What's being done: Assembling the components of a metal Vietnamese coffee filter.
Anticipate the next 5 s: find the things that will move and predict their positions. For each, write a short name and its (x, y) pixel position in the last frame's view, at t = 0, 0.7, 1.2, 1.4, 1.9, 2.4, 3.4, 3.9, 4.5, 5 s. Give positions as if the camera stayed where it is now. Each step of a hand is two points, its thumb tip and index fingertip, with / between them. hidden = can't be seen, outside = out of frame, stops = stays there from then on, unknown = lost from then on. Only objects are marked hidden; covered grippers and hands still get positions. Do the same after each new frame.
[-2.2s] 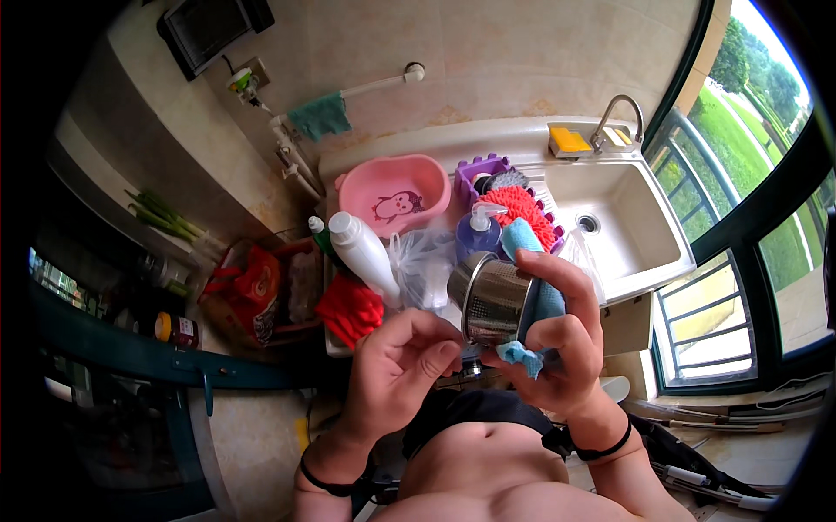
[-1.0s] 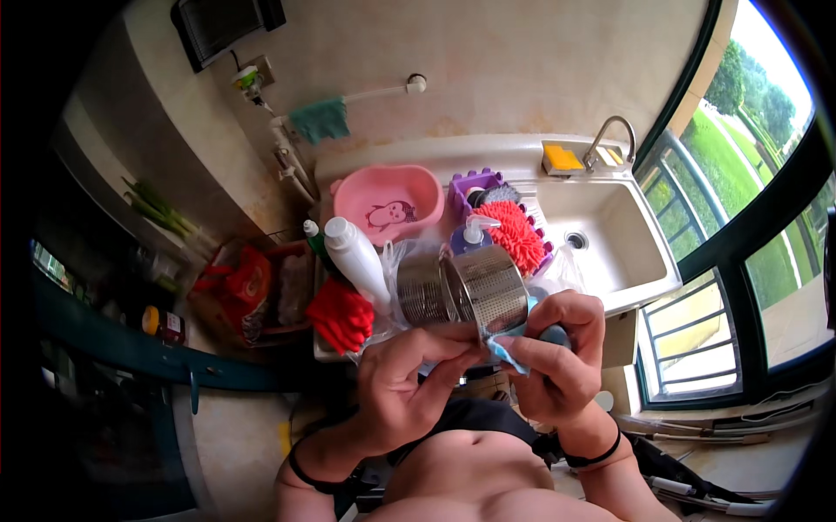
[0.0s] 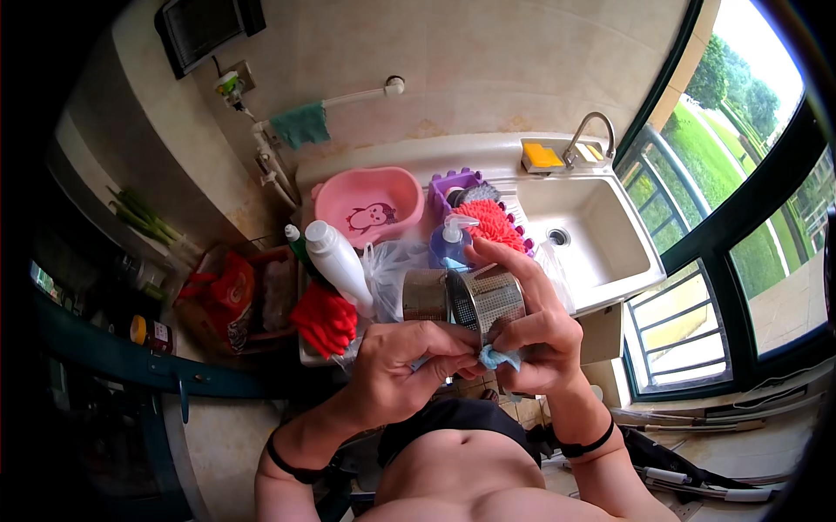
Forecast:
perforated steel two-part filter: (462, 299) (460, 300) (460, 298) (458, 303) (440, 309) (429, 310) (374, 299) (412, 290) (427, 304) (438, 312)
light blue cloth: (498, 355) (502, 353) (500, 366) (498, 368) (486, 352) (466, 337) (406, 347) (413, 352) (445, 323) (478, 293)
left hand: (467, 356)/(466, 351) (475, 363)/(469, 359) (468, 364)/(470, 356) (469, 369)/(466, 363) (458, 367)/(452, 363) (433, 330)/(433, 334) (381, 325)/(380, 325) (394, 317)/(405, 310) (426, 329)/(378, 284) (435, 324)/(440, 258)
right hand: (486, 364)/(495, 336) (492, 356)/(503, 337) (499, 367)/(505, 346) (493, 369)/(500, 348) (471, 364)/(486, 342) (463, 321)/(467, 308) (439, 332)/(429, 320) (413, 338)/(414, 327) (479, 327)/(483, 328) (488, 326)/(491, 324)

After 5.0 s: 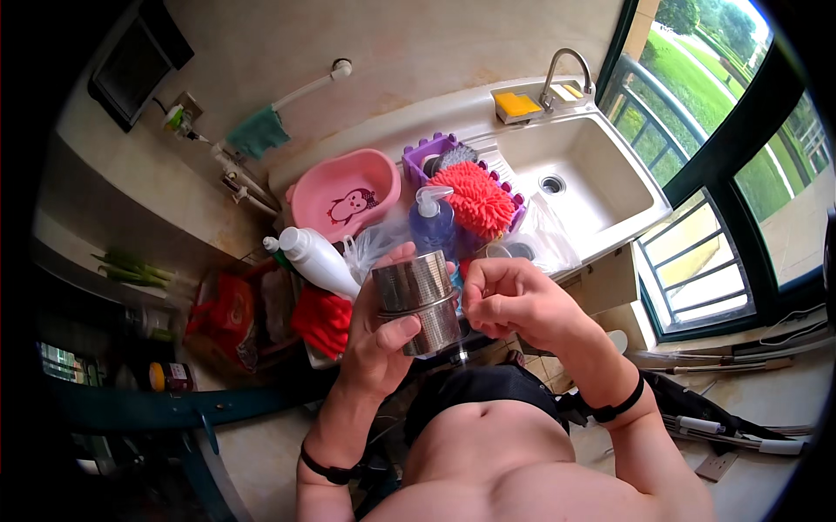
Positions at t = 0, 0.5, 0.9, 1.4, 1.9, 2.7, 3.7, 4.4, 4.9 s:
perforated steel two-part filter: (417, 303) (399, 298) (397, 306) (398, 306) (395, 289) (399, 282) (392, 288) (384, 299) (383, 304)
left hand: (412, 319)/(412, 242) (361, 289)/(401, 246) (384, 325)/(383, 247) (393, 327)/(386, 252) (387, 301)/(381, 243) (396, 296)/(388, 229) (385, 301)/(386, 233) (346, 321)/(386, 232) (347, 322)/(382, 235)
right hand: (474, 308)/(479, 304) (460, 298)/(459, 302) (454, 294)/(455, 317) (449, 296)/(446, 316) (450, 297)/(443, 283) (448, 295)/(466, 290) (451, 300)/(457, 291) (449, 314)/(451, 305) (460, 323)/(458, 309)

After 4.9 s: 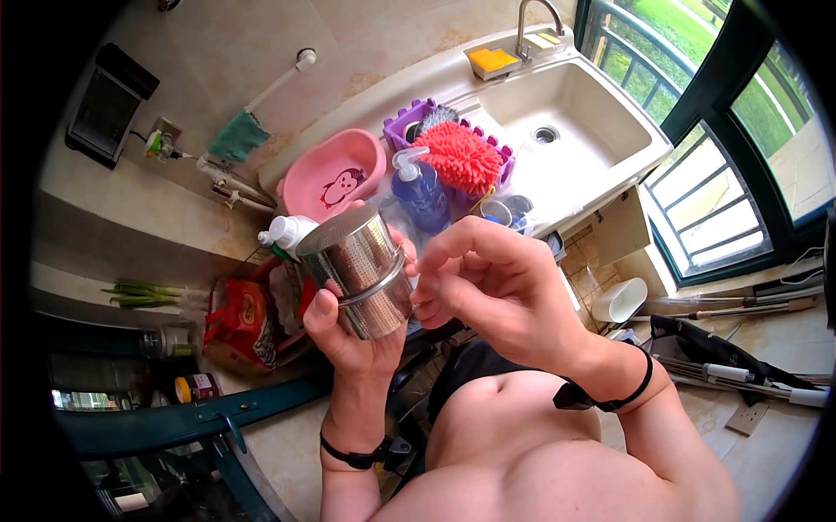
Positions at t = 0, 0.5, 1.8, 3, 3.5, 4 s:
perforated steel two-part filter: (357, 271) (359, 275) (371, 264) (388, 258) (381, 263) (380, 266)
left hand: (314, 293)/(352, 203) (315, 297)/(356, 205) (335, 273)/(373, 207) (347, 264)/(391, 196) (339, 277)/(387, 201) (352, 283)/(387, 208)
right hand: (430, 278)/(427, 264) (433, 282)/(429, 268) (456, 282)/(443, 266) (435, 267)/(451, 264) (454, 288)/(438, 272) (456, 277)/(444, 261)

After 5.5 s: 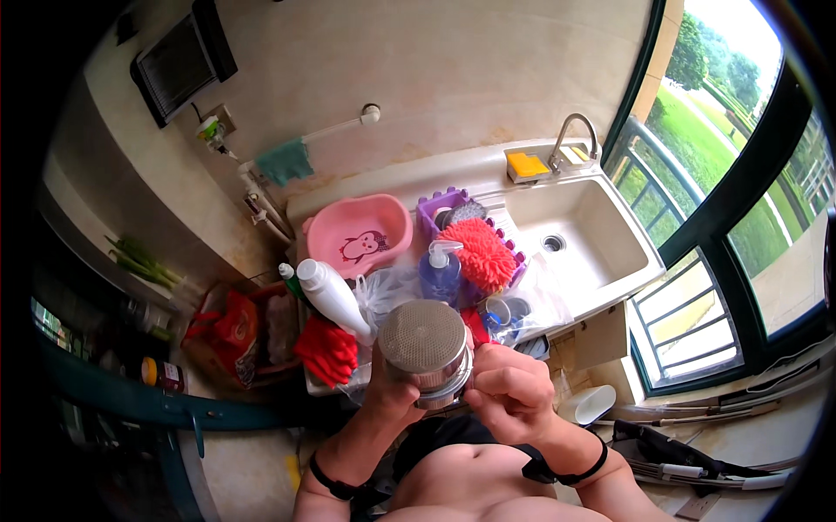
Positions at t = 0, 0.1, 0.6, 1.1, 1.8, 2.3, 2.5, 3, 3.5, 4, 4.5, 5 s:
perforated steel two-part filter: (426, 352) (424, 351) (415, 345) (426, 351) (420, 344) (422, 343) (422, 344) (424, 332) stops
left hand: (410, 393)/(440, 307) (410, 395)/(444, 305) (396, 389)/(430, 289) (401, 372)/(445, 305) (411, 380)/(435, 292) (410, 369)/(439, 297) (412, 370)/(430, 299) (409, 346)/(432, 292) (403, 342)/(437, 294) (395, 342)/(434, 289) (409, 351)/(419, 286) (408, 354)/(426, 289)
right hand: (465, 389)/(475, 389) (464, 391)/(473, 387) (459, 386)/(466, 382) (468, 386)/(478, 382) (461, 384)/(474, 374) (466, 382)/(474, 379) (468, 379)/(478, 377) (473, 364)/(476, 353) (472, 363)/(474, 352) (475, 357)/(476, 348) (487, 340)/(490, 332) (477, 352)/(471, 357)

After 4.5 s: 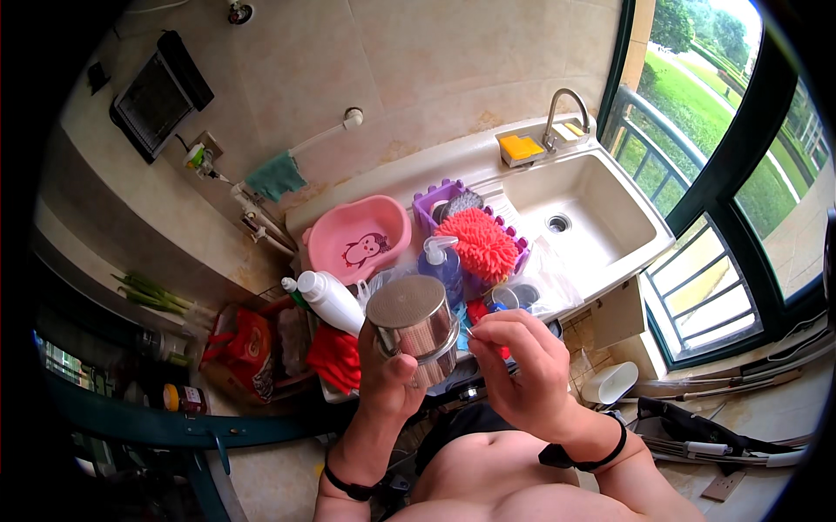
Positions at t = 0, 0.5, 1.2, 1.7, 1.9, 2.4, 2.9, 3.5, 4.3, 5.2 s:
perforated steel two-part filter: (411, 329) (415, 333) (406, 335) (419, 340) (434, 332) (451, 321) (457, 314) (430, 316) (428, 313) (418, 323)
left hand: (401, 357)/(411, 287) (399, 360)/(419, 289) (370, 355)/(414, 291) (426, 391)/(420, 298) (438, 388)/(421, 290) (470, 379)/(442, 296) (486, 374)/(445, 288) (435, 342)/(442, 290) (422, 310)/(443, 288) (436, 362)/(419, 294)
right hand: (483, 337)/(483, 330) (471, 352)/(467, 357) (452, 381)/(457, 369) (469, 375)/(472, 368) (475, 371)/(477, 367) (491, 350)/(489, 354) (493, 345)/(492, 343) (478, 347)/(476, 347) (474, 326)/(469, 333) (475, 346)/(467, 345)

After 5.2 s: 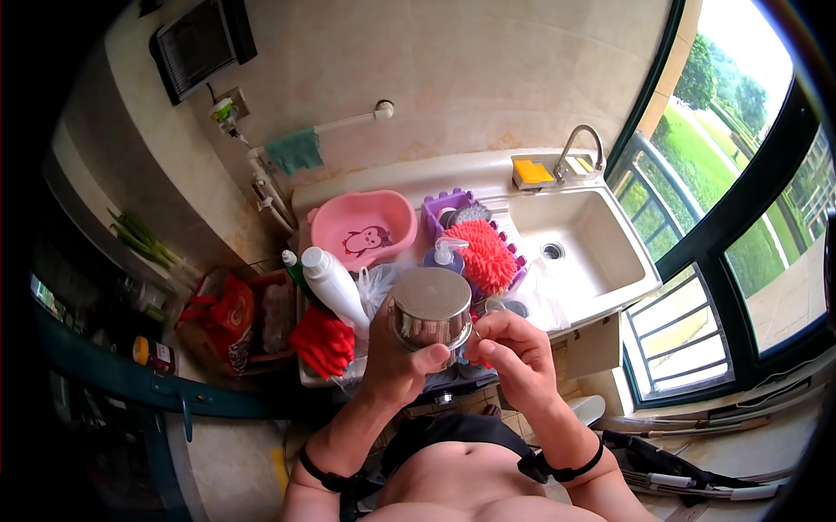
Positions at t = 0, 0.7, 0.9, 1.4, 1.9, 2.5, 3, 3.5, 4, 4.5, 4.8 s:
perforated steel two-part filter: (431, 311) (439, 308) (441, 304) (432, 293) (431, 294) (432, 293) (430, 294) (430, 294) (416, 298) (422, 304) (418, 313)
left hand: (448, 349)/(435, 285) (431, 304)/(452, 288) (427, 290)/(447, 284) (412, 277)/(438, 282) (409, 280)/(432, 279) (404, 277)/(438, 279) (403, 276)/(437, 282) (402, 277)/(437, 278) (399, 290)/(423, 272) (402, 296)/(432, 277) (412, 315)/(429, 278)
right hand: (481, 341)/(473, 340) (482, 324)/(475, 324) (486, 316)/(479, 317) (469, 311)/(462, 317) (468, 310)/(465, 317) (469, 307)/(466, 313) (465, 307)/(461, 312) (466, 307)/(462, 312) (460, 315)/(459, 316) (470, 321)/(471, 322) (476, 319)/(476, 314)

